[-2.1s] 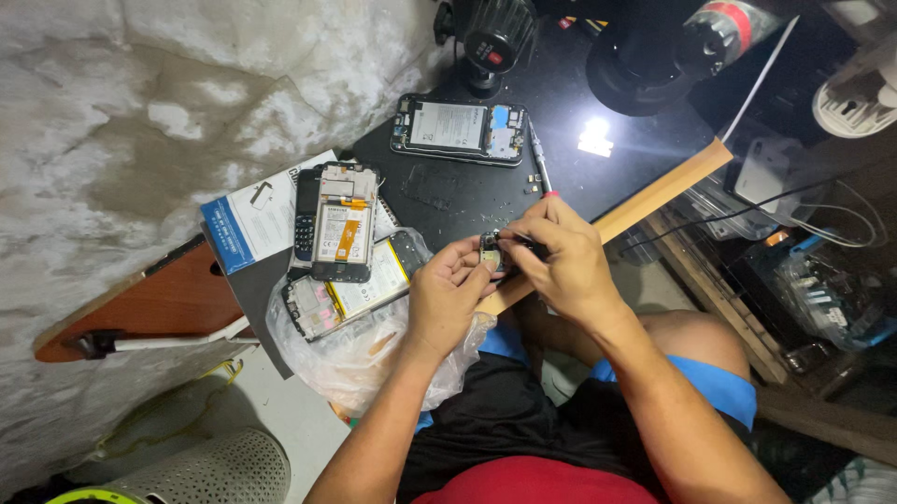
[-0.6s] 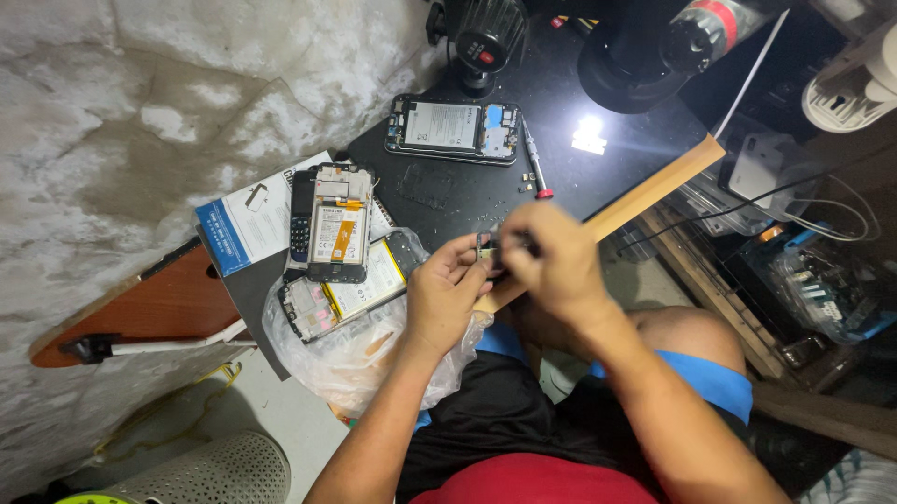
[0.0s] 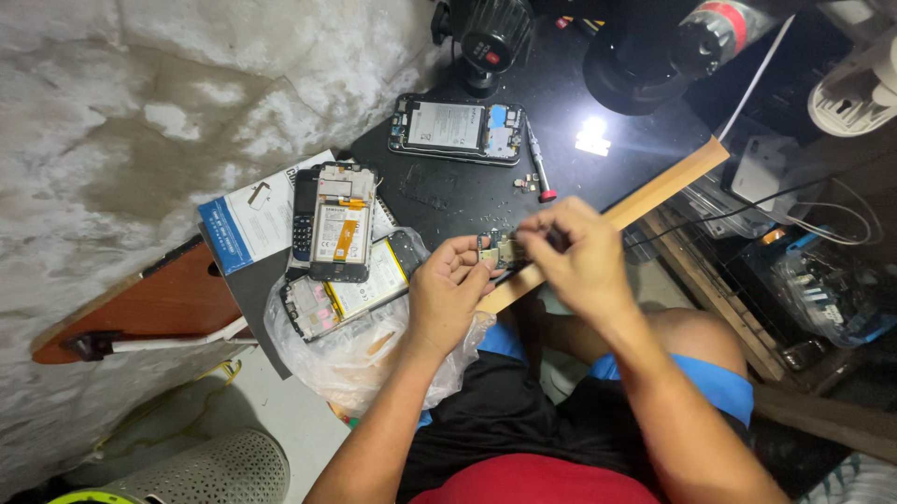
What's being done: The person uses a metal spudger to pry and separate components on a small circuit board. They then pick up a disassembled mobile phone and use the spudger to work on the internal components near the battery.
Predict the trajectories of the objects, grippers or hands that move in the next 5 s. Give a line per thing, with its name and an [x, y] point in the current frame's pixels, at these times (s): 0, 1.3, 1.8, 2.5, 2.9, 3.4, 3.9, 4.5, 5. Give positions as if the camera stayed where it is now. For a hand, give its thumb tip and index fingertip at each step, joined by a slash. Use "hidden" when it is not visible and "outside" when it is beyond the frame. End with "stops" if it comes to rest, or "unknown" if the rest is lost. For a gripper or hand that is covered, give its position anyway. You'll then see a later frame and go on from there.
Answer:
small circuit board: [499, 252] [490, 249] [499, 246] [497, 251] [505, 235] [498, 234] [479, 237] [497, 249] [498, 251]
flat metal spudger: [547, 237] [523, 242] [555, 179] [543, 256] [551, 238] [565, 249] [598, 237] [591, 230] [589, 228]
left hand: [488, 262]/[488, 244] [483, 260]/[481, 247] [483, 258]/[479, 242] [467, 251]/[476, 229] [491, 259]/[483, 219] [491, 252]/[479, 214] [480, 250]/[466, 208] [488, 257]/[487, 219] [490, 258]/[493, 222]
right hand: [526, 235]/[530, 228] [512, 238]/[510, 223] [553, 179]/[543, 159] [518, 269]/[521, 244] [528, 252]/[516, 260] [569, 229]/[526, 242] [561, 240]/[559, 229] stops

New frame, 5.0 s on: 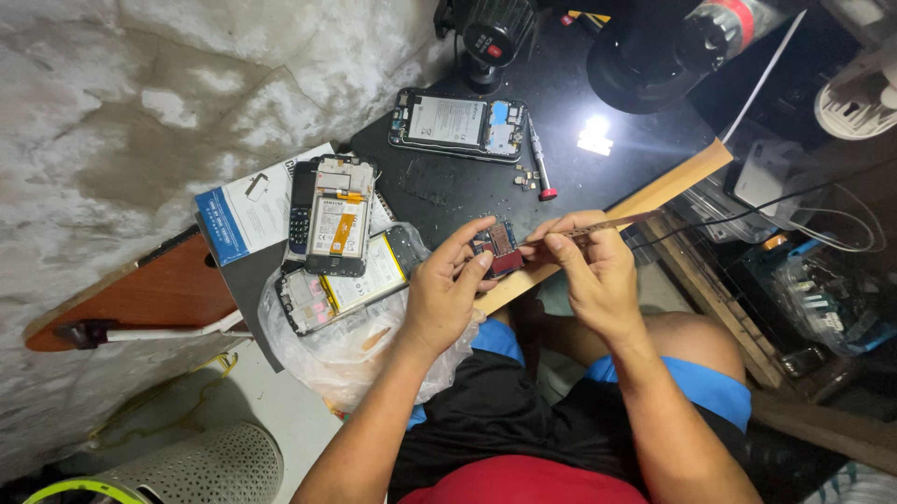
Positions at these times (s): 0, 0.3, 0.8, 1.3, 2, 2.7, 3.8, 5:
flat metal spudger: [589, 228] [581, 219] [579, 222] [588, 224] [577, 217] [574, 222] [574, 262] [559, 243]
left hand: [488, 255]/[493, 220] [493, 256]/[499, 221] [490, 259]/[498, 225] [490, 258]/[495, 222] [491, 259]/[497, 224] [489, 258]/[493, 223] [478, 252]/[467, 206] [484, 257]/[496, 257]
right hand: [555, 238]/[554, 231] [555, 230]/[552, 223] [555, 230]/[553, 223] [555, 234]/[553, 226] [548, 229]/[546, 227] [549, 232]/[545, 229] [521, 254]/[536, 250] [523, 260]/[521, 243]

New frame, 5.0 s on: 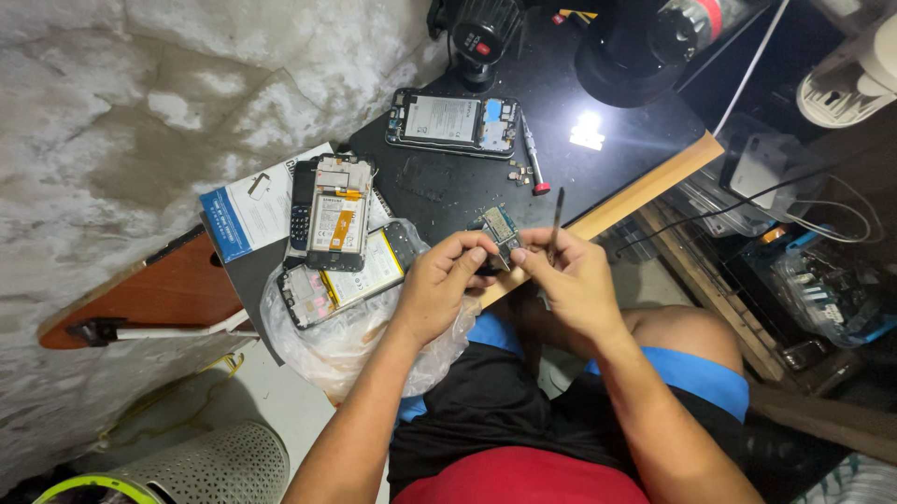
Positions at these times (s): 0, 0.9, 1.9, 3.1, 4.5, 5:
small circuit board: [498, 235] [503, 230] [504, 230] [501, 229] [495, 257] [497, 256]
small metal shield plate: [500, 259] [240, 315] hidden hidden hidden hidden
left hand: [481, 252]/[494, 252] [212, 320]/[217, 306] [333, 350]/[327, 336] [335, 337]/[322, 313] [494, 266]/[488, 233] [486, 257]/[482, 229]
right hand: [520, 255]/[518, 238] [524, 249]/[521, 238] [524, 249]/[522, 240] [524, 248]/[522, 239] [519, 264]/[520, 259] [540, 239]/[525, 234]

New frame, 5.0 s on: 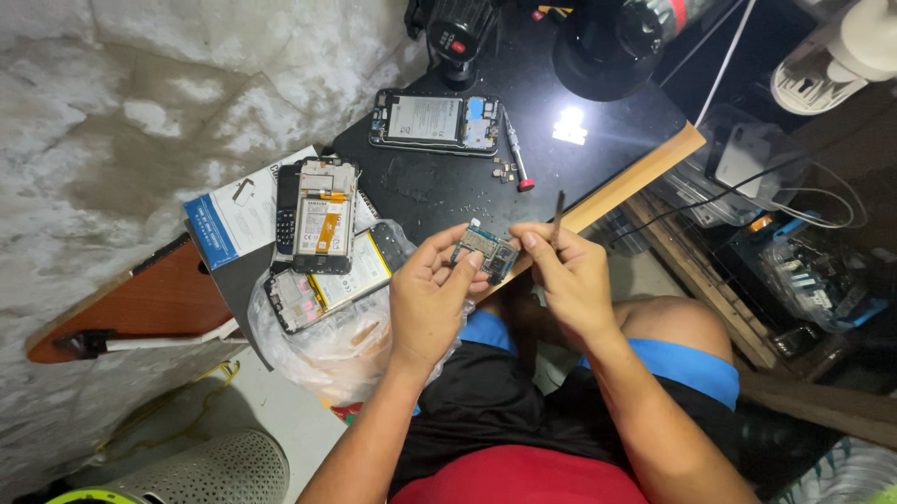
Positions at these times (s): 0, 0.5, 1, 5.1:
small circuit board: [485, 253] [490, 252] [498, 220] hidden
flat metal spudger: [555, 235] [553, 239] [571, 213] hidden
left hand: [474, 255]/[470, 227] [483, 254]/[477, 225] [493, 232]/[478, 190] [512, 173]/[510, 166]
right hand: [528, 236]/[513, 231] [514, 244]/[511, 243] [531, 225]/[530, 213] unknown

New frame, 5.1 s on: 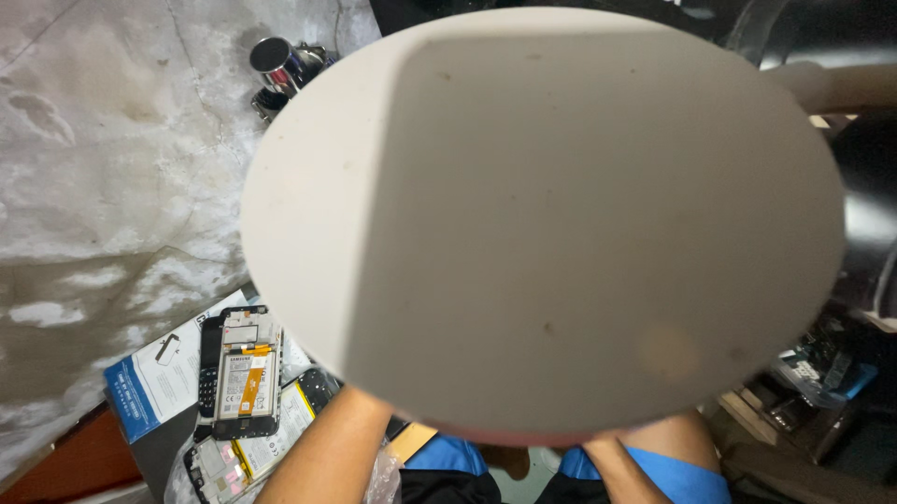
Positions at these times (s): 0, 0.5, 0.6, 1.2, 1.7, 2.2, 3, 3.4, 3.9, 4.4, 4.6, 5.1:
small circuit board: hidden hidden hidden hidden hidden hidden [466, 294] [466, 357] [461, 366] [465, 364] [465, 366] [471, 369]
flat metal spudger: hidden hidden hidden [545, 372] [545, 372] [545, 370] [563, 363] [527, 389] [531, 347] [533, 344] [536, 341] [542, 342]
left hand: [463, 274]/[460, 265] [456, 271]/[454, 263] [455, 272]/[453, 263] [455, 266]/[453, 256] [454, 262]/[452, 252] [460, 253]/[457, 244] [444, 305]/[447, 269] [446, 364]/[446, 321] [422, 371]/[438, 373] [427, 368]/[443, 371] [427, 370]/[441, 373] [432, 373]/[449, 377]

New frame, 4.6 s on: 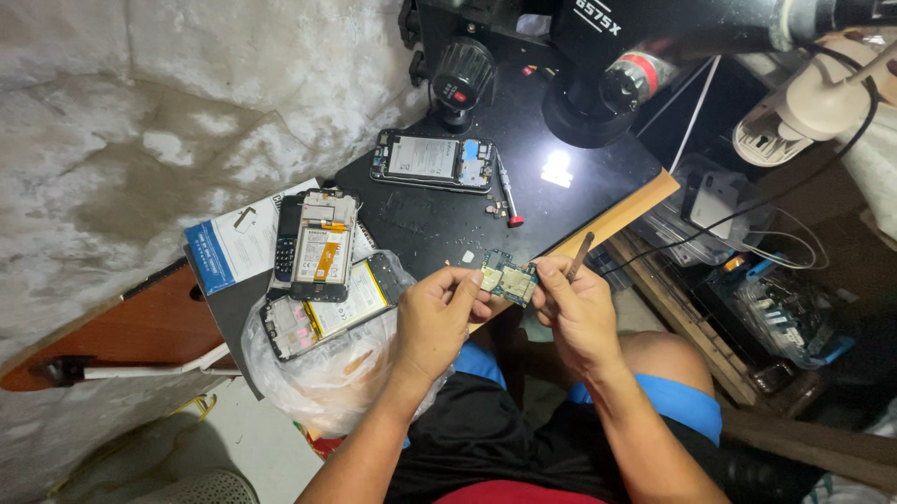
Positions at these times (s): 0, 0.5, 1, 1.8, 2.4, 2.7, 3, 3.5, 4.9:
small circuit board: [509, 279] [514, 282] [516, 284] [521, 287] [519, 284] [519, 285] [519, 285] [520, 288] [489, 283]
flat metal spudger: [576, 263] [581, 265] [583, 269] [586, 271] [584, 270] [584, 270] [583, 272] [584, 274] [560, 284]
left hand: [478, 274]/[486, 282] [481, 278]/[493, 287] [482, 280]/[494, 294] [501, 315]/[499, 299] [502, 312]/[499, 299] [502, 310]/[497, 298] [501, 310]/[496, 298] [505, 316]/[501, 304] [472, 299]/[464, 263]
right hand: [548, 264]/[534, 270] [554, 265]/[539, 271] [554, 265]/[539, 275] [554, 271]/[531, 258] [555, 269]/[527, 258] [555, 269]/[529, 258] [554, 271]/[529, 260] [552, 270]/[527, 260] [518, 286]/[520, 268]

